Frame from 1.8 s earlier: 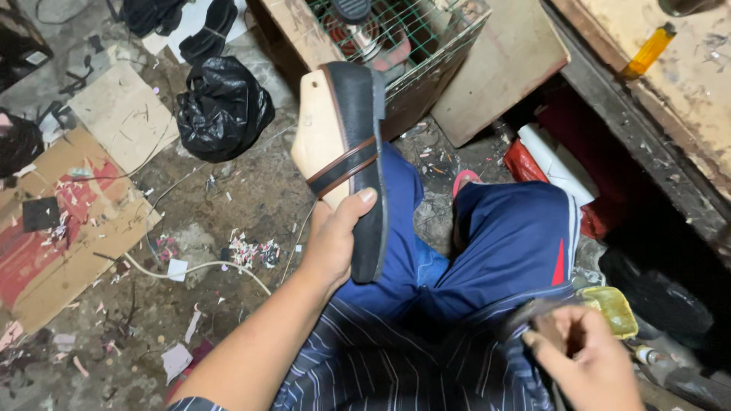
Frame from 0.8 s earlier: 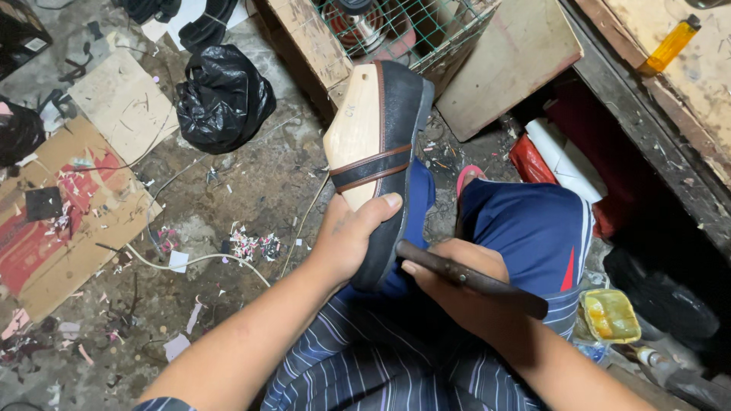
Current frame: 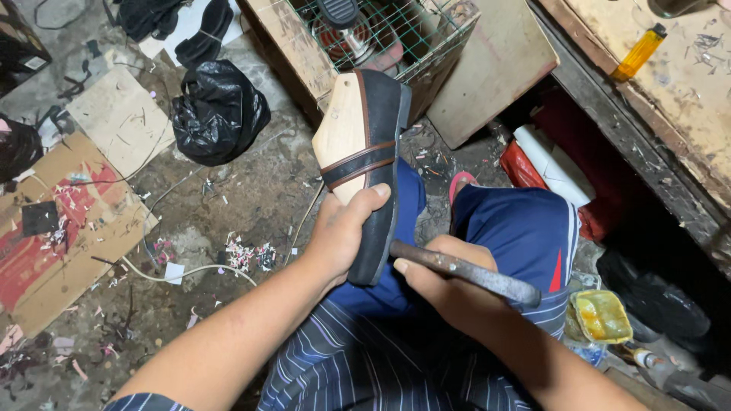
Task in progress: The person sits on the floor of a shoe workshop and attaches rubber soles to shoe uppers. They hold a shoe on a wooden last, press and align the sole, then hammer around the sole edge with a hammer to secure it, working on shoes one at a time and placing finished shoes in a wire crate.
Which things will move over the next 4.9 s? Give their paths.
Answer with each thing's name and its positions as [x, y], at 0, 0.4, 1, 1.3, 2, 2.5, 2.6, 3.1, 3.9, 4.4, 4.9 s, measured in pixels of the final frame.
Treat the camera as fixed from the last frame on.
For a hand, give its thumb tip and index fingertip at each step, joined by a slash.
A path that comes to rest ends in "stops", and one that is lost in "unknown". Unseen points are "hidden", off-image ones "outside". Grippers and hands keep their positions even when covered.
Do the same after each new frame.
black strap shoe on wooden last, with rubber sole: [363, 169] [367, 163] [363, 193] [371, 209] [420, 256] [430, 272] [431, 272] [424, 272] [441, 276] [439, 256] [433, 261]
cobbler's hammer with wooden handle: [463, 272] [457, 267] [508, 308] [496, 331] [512, 347] [512, 347] [512, 347] [512, 347] [512, 347] hidden hidden
left hand: [378, 192]/[384, 187] [388, 198]/[392, 183] [347, 232]/[395, 218] [362, 254]/[402, 241] [407, 332]/[433, 261] [409, 343]/[434, 257] [411, 344]/[434, 259] [373, 330]/[417, 303] [389, 302]/[397, 222] [368, 247]/[301, 155] [356, 229]/[358, 179]
right hand: [403, 271]/[419, 275] [400, 275]/[419, 272] [498, 310]/[518, 290] [485, 344]/[504, 317] [494, 260]/[496, 223] [519, 260]/[526, 213] [517, 262]/[525, 215] [506, 277]/[538, 232] [540, 291]/[507, 217] [503, 329]/[537, 251] [496, 322]/[516, 250]

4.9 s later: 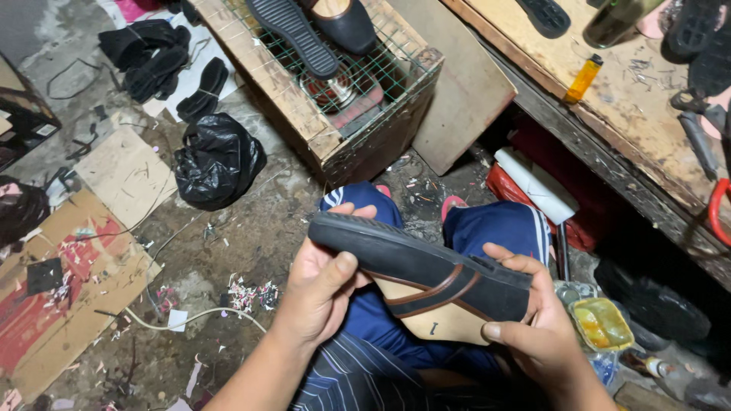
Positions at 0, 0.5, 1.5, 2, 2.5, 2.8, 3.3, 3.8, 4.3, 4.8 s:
black strap shoe on wooden last, with rubber sole: [425, 277] [426, 274] [409, 234] [426, 231] [433, 226] [434, 226] [436, 227] [446, 226] stops
cobbler's hammer with wooden handle: hidden hidden hidden [562, 356] outside outside [687, 352] [518, 301] [691, 355] [500, 273]
left hand: [349, 252]/[349, 208] [390, 280]/[373, 217] [430, 271]/[419, 174] [431, 237]/[454, 199] [435, 260]/[459, 195] [432, 261]/[460, 197] [436, 261]/[461, 196] [461, 260]/[483, 186] [398, 211]/[394, 201] [402, 207]/[397, 199]
right hand: [492, 333]/[503, 261] [485, 323]/[479, 250] [461, 329]/[445, 320] [533, 400]/[543, 366] [558, 291]/[567, 270] [613, 319]/[601, 321] [572, 349]/[566, 348] [504, 336]/[519, 334] [533, 298]/[533, 265] [495, 317]/[503, 312]

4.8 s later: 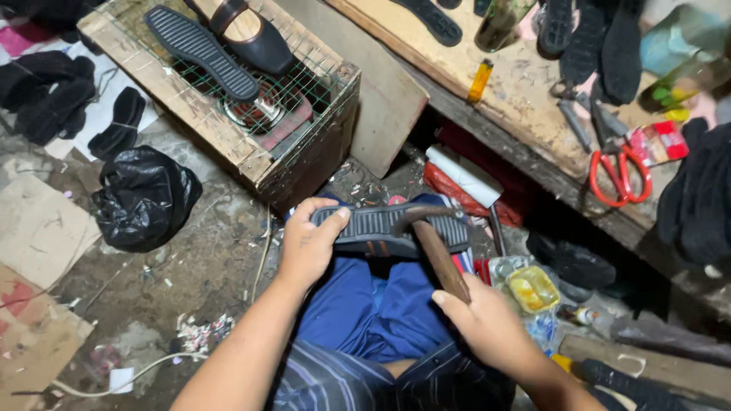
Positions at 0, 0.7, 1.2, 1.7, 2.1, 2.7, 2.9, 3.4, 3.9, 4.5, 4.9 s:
black strap shoe on wooden last, with rubber sole: [391, 231] [394, 231] [396, 224] [396, 230] [390, 229] [381, 226] [375, 230] [399, 185] outside outside outside
cobbler's hammer with wooden handle: [440, 260] [421, 245] [423, 260] [412, 252] [430, 243] [564, 142] [563, 142] [569, 146] stops
left hand: [344, 215]/[338, 208] [348, 216]/[342, 207] [347, 209]/[342, 201] [355, 259]/[343, 216] [352, 257]/[342, 217] [360, 255]/[367, 196] [349, 255]/[361, 190] [395, 259]/[404, 208] [335, 237]/[326, 202] [331, 219]/[322, 188] [350, 202]/[335, 176]
right hand: [443, 301]/[450, 295] [419, 280]/[430, 267] [432, 304]/[442, 295] [412, 292]/[422, 284] [429, 281]/[434, 273] [549, 166]/[593, 137] [541, 162]/[592, 136] [428, 282]/[431, 225] outside outside outside

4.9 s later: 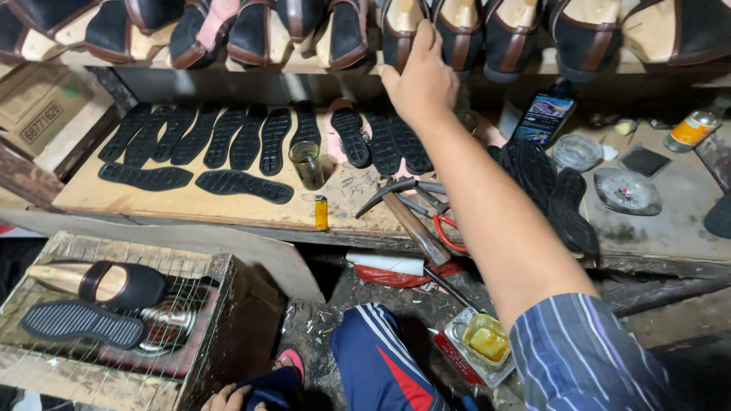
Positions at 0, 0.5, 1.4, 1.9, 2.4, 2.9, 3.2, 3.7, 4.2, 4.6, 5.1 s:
black strap shoe on wooden last, pink underside: [676, 32] [676, 32] [694, 24] [710, 60] [361, 344] outside outside outside outside outside [300, 338]
left hand: [281, 371]/[255, 355] [285, 380]/[261, 355] [290, 373]/[263, 348] [284, 393]/[263, 363] [287, 353]/[309, 337] outside/[194, 408] outside outside outside outside [190, 321]/[203, 306]
right hand: [380, 64]/[427, 10] [374, 44]/outside outside/[699, 18] outside [437, 369]/[423, 330] outside/[332, 397] outside/[330, 396] outside/[317, 395] outside/[316, 400] [343, 382]/[332, 405] [360, 334]/[328, 355]

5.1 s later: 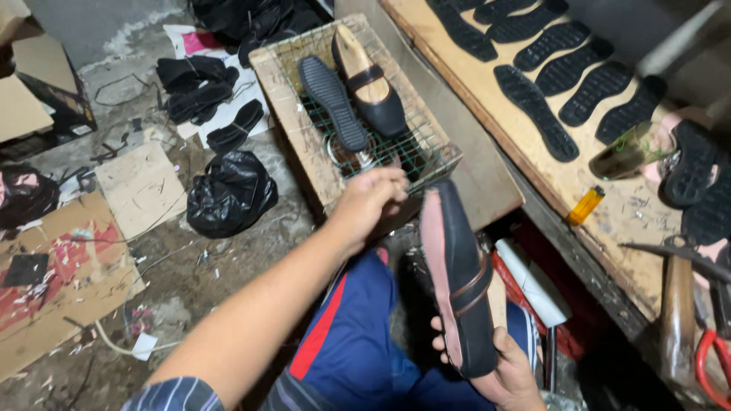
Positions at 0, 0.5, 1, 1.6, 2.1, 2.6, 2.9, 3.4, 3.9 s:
black strap shoe on wooden last, pink underside: [460, 280] [453, 266] [455, 262] [453, 231] [365, 70] [358, 69] [357, 74] [355, 76] [360, 86]
black strap shoe on wooden last, pink underside: [368, 80] [372, 80] [337, 72] [292, 218] [355, 287] [361, 292] [366, 294] [355, 281] [356, 270]
left hand: [403, 179]/[413, 175] [391, 46]/[340, 54] [310, 55]/[334, 49] [267, 206]/[302, 185] [334, 284]/[372, 282] [340, 289]/[374, 294] [345, 289]/[373, 292] [333, 273]/[384, 284] [345, 269]/[379, 262]
right hand: [501, 329]/[446, 304] [473, 304]/[443, 282] [466, 296]/[445, 279] [452, 279]/[455, 255] [377, 106]/[391, 73] [371, 101]/[385, 70] [371, 107]/[384, 76] [368, 107]/[393, 76] [444, 274]/[435, 266]

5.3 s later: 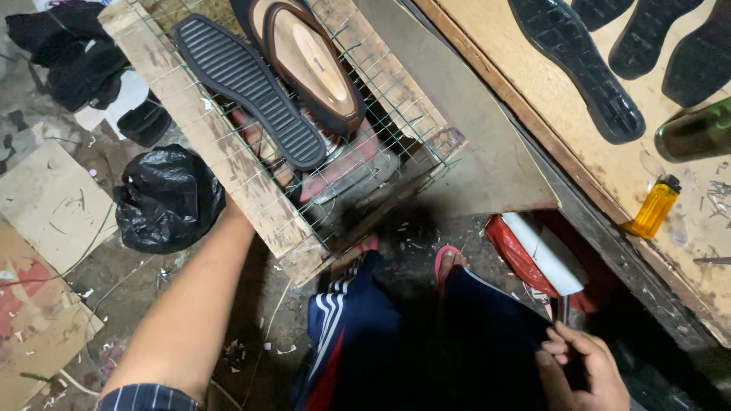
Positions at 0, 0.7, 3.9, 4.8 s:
black strap shoe on wooden last, pink underside: [265, 143] [263, 148] [334, 202] [334, 202]
left hand: [299, 150]/[281, 114] [309, 128]/[293, 97] [448, 410]/[446, 370] [277, 151]/[303, 106]

